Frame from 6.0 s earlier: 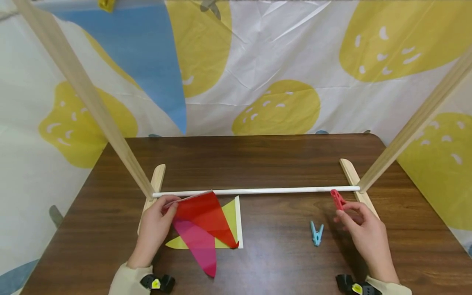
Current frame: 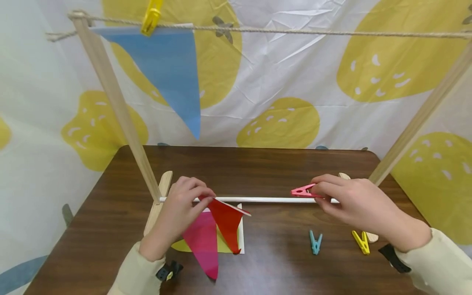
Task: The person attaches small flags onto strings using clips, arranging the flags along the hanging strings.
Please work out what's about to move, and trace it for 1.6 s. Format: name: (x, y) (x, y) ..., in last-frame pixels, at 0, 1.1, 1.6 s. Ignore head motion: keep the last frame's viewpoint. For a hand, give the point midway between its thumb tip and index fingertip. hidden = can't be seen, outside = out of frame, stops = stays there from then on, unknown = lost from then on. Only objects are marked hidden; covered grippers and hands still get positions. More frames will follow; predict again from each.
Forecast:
red triangular flag: (228, 220) (235, 198) (235, 192)
red clothespin: (304, 191) (290, 165) (284, 156)
left hand: (217, 196) (223, 180) (226, 163)
right hand: (314, 196) (302, 172) (297, 163)

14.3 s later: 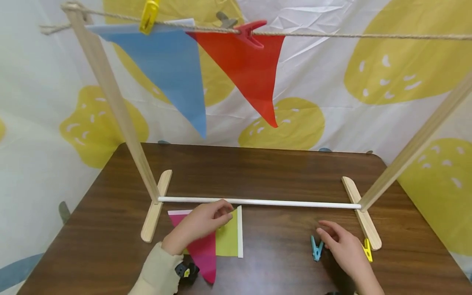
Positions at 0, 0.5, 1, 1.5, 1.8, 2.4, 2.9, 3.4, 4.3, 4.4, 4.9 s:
yellow triangular flag: (227, 238) (227, 238) (227, 238) (235, 235) (239, 235) (239, 225) (242, 224) (241, 224) (232, 216) (232, 215) (238, 225)
pink triangular flag: (203, 248) (203, 248) (203, 248) (203, 248) (194, 225) (197, 223) (198, 221) (196, 219) stops
left hand: (236, 210) (240, 223) (238, 225) (244, 234) (247, 242) (242, 234) (234, 227) (233, 225) (235, 224) (235, 223) (235, 219)
right hand: (316, 220) (312, 227) (313, 232) (315, 235) (315, 235) (313, 236) (314, 235) (315, 235) stops

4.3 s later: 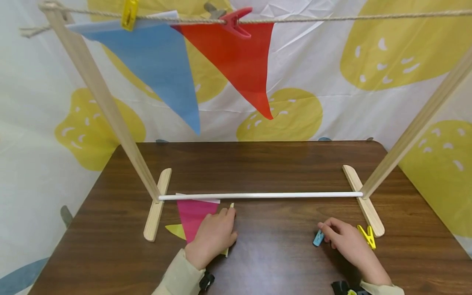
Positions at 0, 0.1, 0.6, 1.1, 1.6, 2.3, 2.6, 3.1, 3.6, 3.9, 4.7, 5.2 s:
yellow triangular flag: (231, 211) (231, 211) (236, 220) (234, 219) (217, 227) (221, 220) (223, 210) (221, 207) (221, 221) (226, 215) (195, 187) (196, 188)
light blue clothespin: (319, 238) (319, 238) (319, 237) (318, 236) (317, 232) (318, 226) stops
pink triangular flag: (194, 215) (194, 215) (194, 214) (193, 212) (193, 205) (194, 201) (202, 203) (214, 205) (228, 208) (224, 209) (213, 212) (213, 212)
left hand: (236, 219) (237, 218) (236, 214) (232, 222) (220, 219) (219, 210) (220, 203) (219, 195) (223, 201) (225, 195) (196, 177) (192, 174)

